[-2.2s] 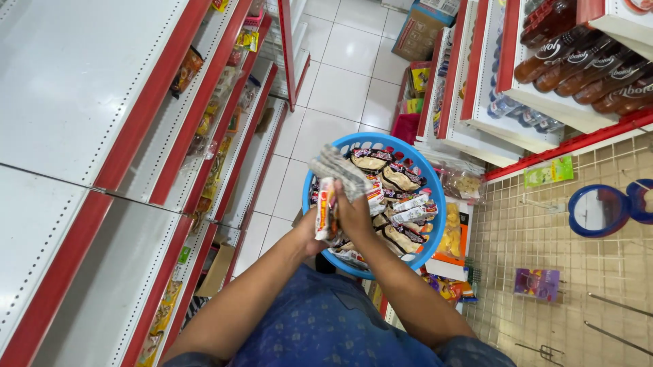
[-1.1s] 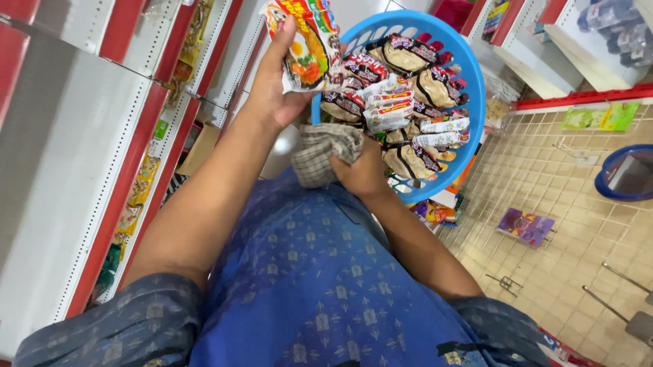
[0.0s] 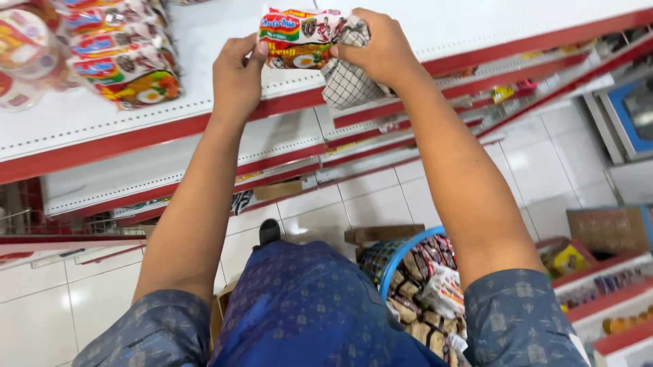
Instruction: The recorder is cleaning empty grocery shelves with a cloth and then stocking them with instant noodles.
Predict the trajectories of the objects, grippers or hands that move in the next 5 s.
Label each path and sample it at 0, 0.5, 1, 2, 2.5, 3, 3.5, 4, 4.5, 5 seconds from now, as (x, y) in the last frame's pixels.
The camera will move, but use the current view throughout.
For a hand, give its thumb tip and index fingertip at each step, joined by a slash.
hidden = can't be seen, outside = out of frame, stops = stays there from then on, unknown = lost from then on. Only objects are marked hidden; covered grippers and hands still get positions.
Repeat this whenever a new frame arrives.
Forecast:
checkered grey cloth: (350, 76) (313, 62) (308, 53) (304, 48) (300, 45) (356, 130) (380, 285) outside outside (516, 354)
Indomie instant noodle packet: (299, 39) (248, 13) outside outside outside stops
left hand: (265, 44)/(265, 36) (266, 29)/(224, 18) (282, 37)/outside (282, 33)/outside (277, 17)/(252, 1) (334, 136)/(339, 116) (375, 270)/(381, 259) (449, 337)/(451, 334) (434, 354)/(434, 342) (495, 342)/(494, 357)
right hand: (333, 51)/(344, 32) (291, 24)/(295, 1) (285, 12)/outside (284, 7)/outside outside (361, 136)/(381, 118) (389, 298)/(383, 275) outside outside (509, 364)/(526, 349)

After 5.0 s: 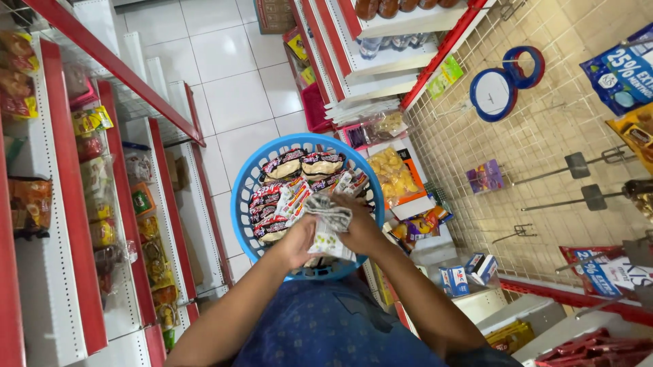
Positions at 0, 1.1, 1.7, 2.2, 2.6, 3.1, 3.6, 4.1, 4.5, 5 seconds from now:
checkered grey cloth: (329, 211) (355, 118) (303, 148) (300, 237) (272, 242) (73, 258) outside outside outside outside
Indomie instant noodle packet: (330, 241) (304, 148) (283, 163) (283, 180) (231, 198) outside outside outside outside outside
left hand: (318, 217)/(339, 219) (305, 140)/(324, 144) (263, 127)/(302, 123) (262, 178)/(279, 170) (184, 201)/(193, 185) outside outside outside outside outside
right hand: (334, 224)/(329, 199) (358, 115)/(356, 107) (296, 171)/(292, 154) (302, 205)/(301, 195) (262, 209)/(267, 181) (18, 254)/(26, 236) outside outside outside outside

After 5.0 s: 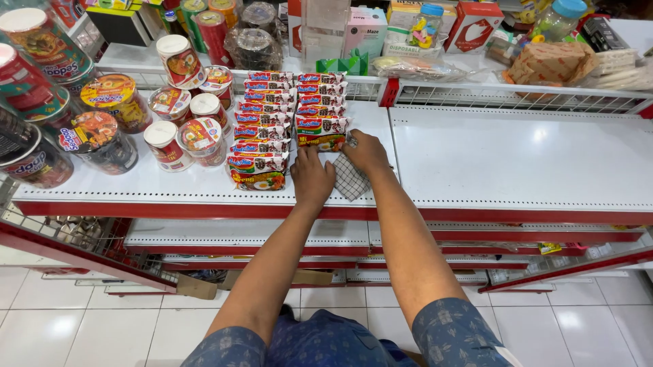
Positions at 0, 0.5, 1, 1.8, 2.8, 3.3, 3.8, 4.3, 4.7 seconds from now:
checkered grey cloth: (350, 177) (346, 177) (345, 165) (362, 160) (375, 171) (406, 218) (441, 271) (482, 333) outside
left hand: (328, 164)/(316, 149) (337, 161)/(328, 156) (338, 174)/(331, 155) (339, 172)/(338, 159) (352, 181)/(355, 167) unknown
right hand: (341, 146)/(349, 136) (342, 143)/(351, 138) (342, 139)/(357, 134) outside outside outside outside outside outside

